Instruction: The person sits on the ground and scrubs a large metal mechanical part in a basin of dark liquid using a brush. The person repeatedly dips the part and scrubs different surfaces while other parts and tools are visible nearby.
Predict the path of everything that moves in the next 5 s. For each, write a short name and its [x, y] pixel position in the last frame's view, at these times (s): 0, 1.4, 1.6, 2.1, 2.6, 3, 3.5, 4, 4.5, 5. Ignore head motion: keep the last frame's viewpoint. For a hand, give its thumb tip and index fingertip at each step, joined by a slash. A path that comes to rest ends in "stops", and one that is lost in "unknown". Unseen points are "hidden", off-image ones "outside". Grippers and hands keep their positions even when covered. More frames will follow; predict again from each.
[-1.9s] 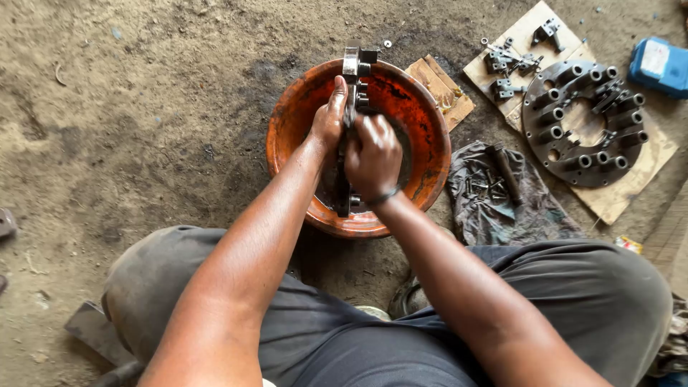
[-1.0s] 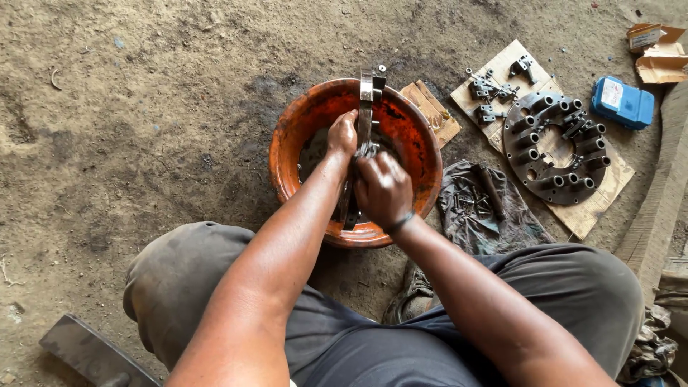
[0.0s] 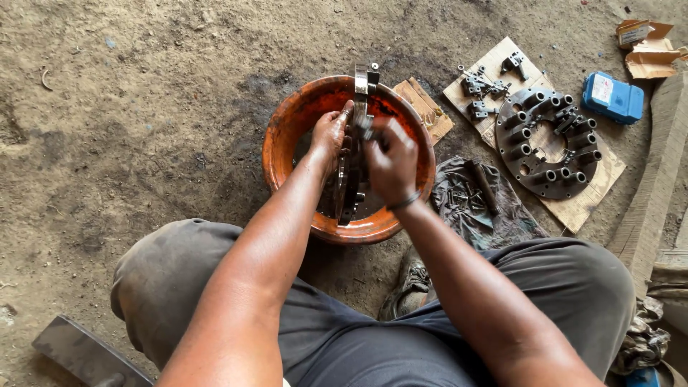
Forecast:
studded metal clutch pressure plate: [356, 144] [359, 143] [358, 143] [338, 140] [341, 132] [332, 137] [336, 136] [328, 138] [328, 137] [334, 139]
dark scrubbing rag: [369, 128] [364, 147] [369, 124] [365, 165] [344, 208] [335, 222] [340, 141] [333, 150] [327, 151] [347, 152]
left hand: [350, 105]/[350, 119] [347, 107]/[363, 125] [347, 105]/[360, 126] [347, 112]/[339, 120] [333, 112]/[331, 121] [329, 115]/[326, 123] [338, 99]/[333, 111] [332, 104]/[328, 114] [322, 109]/[319, 110] [335, 102]/[331, 111]
right hand: [370, 138]/[366, 128] [367, 163]/[368, 161] [372, 136]/[373, 134] [368, 158]/[371, 158] [356, 214]/[351, 210] [342, 228]/[339, 224] [345, 134]/[341, 141] [333, 149]/[328, 151] [328, 149]/[326, 154] [345, 147]/[343, 151]

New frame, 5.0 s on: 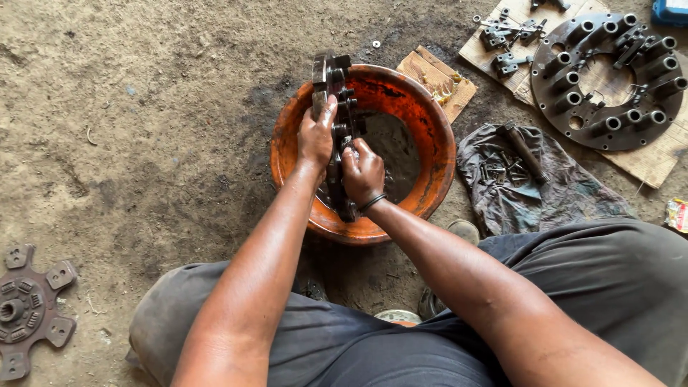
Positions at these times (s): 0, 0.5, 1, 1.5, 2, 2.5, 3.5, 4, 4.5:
studded metal clutch pressure plate: [339, 137] [339, 127] [346, 163] [352, 161] [344, 159] [337, 160] [336, 154] stops
dark scrubbing rag: [351, 152] [356, 134] [352, 118] [364, 132] [392, 173] [376, 199] [379, 187] [360, 138] [332, 128]
left hand: [329, 100]/[333, 106] [322, 127]/[339, 136] [315, 114]/[339, 121] [340, 118]/[337, 117] [326, 121]/[331, 123] [312, 122]/[322, 128] [306, 113]/[315, 114] stops
right hand: [347, 147]/[348, 149] [356, 135]/[358, 148] [352, 118]/[351, 133] [367, 101]/[353, 111] [394, 177]/[397, 166] [383, 201]/[380, 195] [384, 201]/[381, 197] [368, 127]/[362, 128] [331, 140]/[330, 124]

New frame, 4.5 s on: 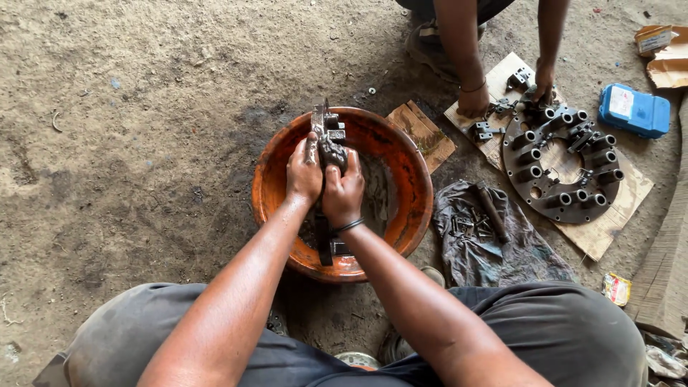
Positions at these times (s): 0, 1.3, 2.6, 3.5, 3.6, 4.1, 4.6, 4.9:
dark scrubbing rag: [334, 155] [334, 150] [338, 150] [334, 152] [337, 154] [351, 147] [328, 124] hidden
right hand: [332, 165]/[332, 151] [333, 162]/[334, 155] [337, 155]/[331, 154] [332, 158]/[332, 155] [338, 153]/[332, 157] [363, 137]/[358, 141] [334, 125]/[340, 118] [335, 112]/[341, 115]

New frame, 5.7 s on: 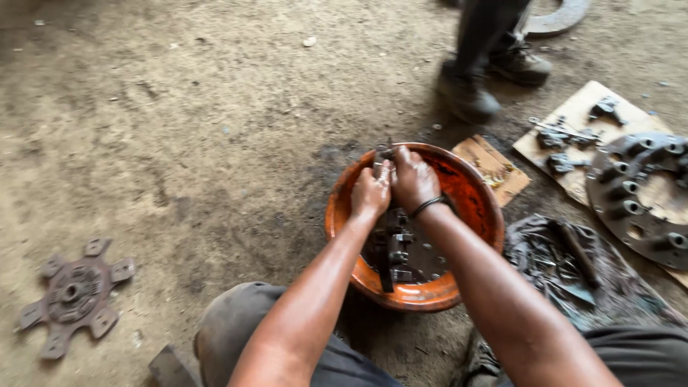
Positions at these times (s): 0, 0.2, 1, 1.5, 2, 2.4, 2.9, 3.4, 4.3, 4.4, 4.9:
studded metal clutch pressure plate: [389, 217] [387, 216] [391, 213] [392, 211] [391, 207] [386, 204] [389, 205] stops
dark scrubbing rag: hidden hidden [402, 159] [403, 184] [402, 177] [398, 201] [398, 184] [414, 223] [406, 261] [409, 259] [416, 246]
left hand: [387, 162]/[378, 177] [384, 164]/[380, 182] [387, 161]/[379, 174] [386, 161]/[380, 175] [381, 161]/[378, 180] [376, 155]/[375, 174] [381, 161]/[380, 178] [375, 159]/[377, 177] [370, 163]/[372, 183] [373, 163]/[375, 182] [379, 156]/[379, 176]
right hand: [390, 164]/[397, 154] [390, 157]/[395, 161] [396, 161]/[405, 160] [402, 181]/[396, 174] [397, 175]/[395, 171] [394, 206]/[396, 203] [391, 183]/[391, 180] [413, 225]/[418, 223] [411, 270]/[409, 264] [416, 266]/[416, 264] [417, 239]/[415, 238]

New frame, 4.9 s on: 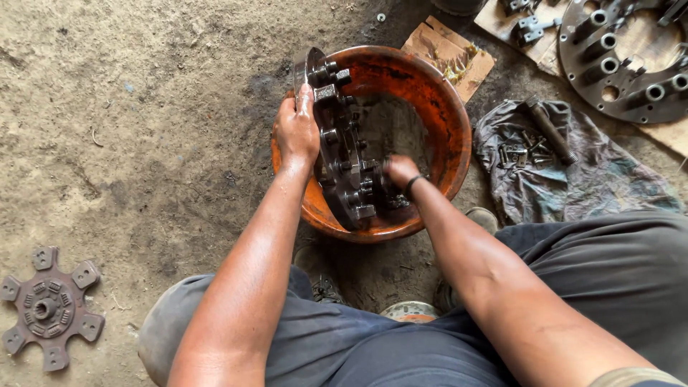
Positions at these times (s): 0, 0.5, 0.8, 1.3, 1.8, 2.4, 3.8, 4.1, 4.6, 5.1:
studded metal clutch pressure plate: [334, 140] [332, 136] [332, 134] [350, 142] [387, 118] [385, 117] [377, 115] [365, 124] [358, 129] [349, 127]
dark scrubbing rag: [383, 174] [317, 115] [331, 146] [316, 132] [324, 38] [338, 55] [339, 69] [325, 43] [337, 68] [335, 51]
left hand: [302, 85]/[312, 111] [309, 93]/[317, 80] [299, 93]/[313, 92] [315, 92]/[346, 99] [358, 79]/[365, 73] [360, 69]/[363, 72] [347, 74]/[354, 70] [335, 67]/[350, 60] [325, 69]/[339, 60] [317, 69]/[326, 64]
right hand: [382, 166]/[381, 165] [320, 135]/[325, 114] [335, 163]/[338, 152] [322, 150]/[313, 131] [326, 40]/[327, 25] [342, 48]/[348, 37] [332, 68]/[344, 40] [323, 44]/[333, 36] [334, 80]/[337, 69] [335, 67]/[345, 52]

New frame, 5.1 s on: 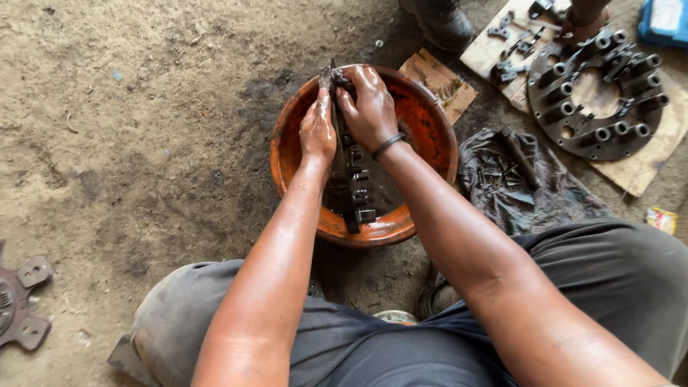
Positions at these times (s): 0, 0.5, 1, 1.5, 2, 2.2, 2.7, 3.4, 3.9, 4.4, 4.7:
studded metal clutch pressure plate: [345, 148] [343, 145] [338, 148] [343, 150] [341, 149] [345, 148] [334, 145] [330, 150] [334, 153] stops
dark scrubbing rag: [341, 80] [337, 84] [384, 184] [371, 203] [368, 199] [364, 211] [338, 128] [342, 130] [339, 133] [339, 134] [343, 131]
left hand: [321, 94]/[326, 90] [322, 95]/[327, 95] [311, 103]/[313, 123] [318, 112]/[316, 126] [322, 109]/[319, 121] [322, 105]/[326, 114] [309, 92]/[319, 99] [316, 106]/[323, 117] [320, 107]/[320, 119] [314, 110]/[314, 112] [315, 126]/[310, 124]
right hand: [341, 93]/[349, 81] [344, 80]/[339, 98] [385, 181]/[393, 180] [376, 201]/[379, 200] [375, 199]/[375, 197] [372, 216]/[372, 212] [347, 132]/[340, 121] [335, 137]/[337, 136] [343, 126]/[333, 125] [339, 140]/[335, 122] [344, 134]/[341, 119]

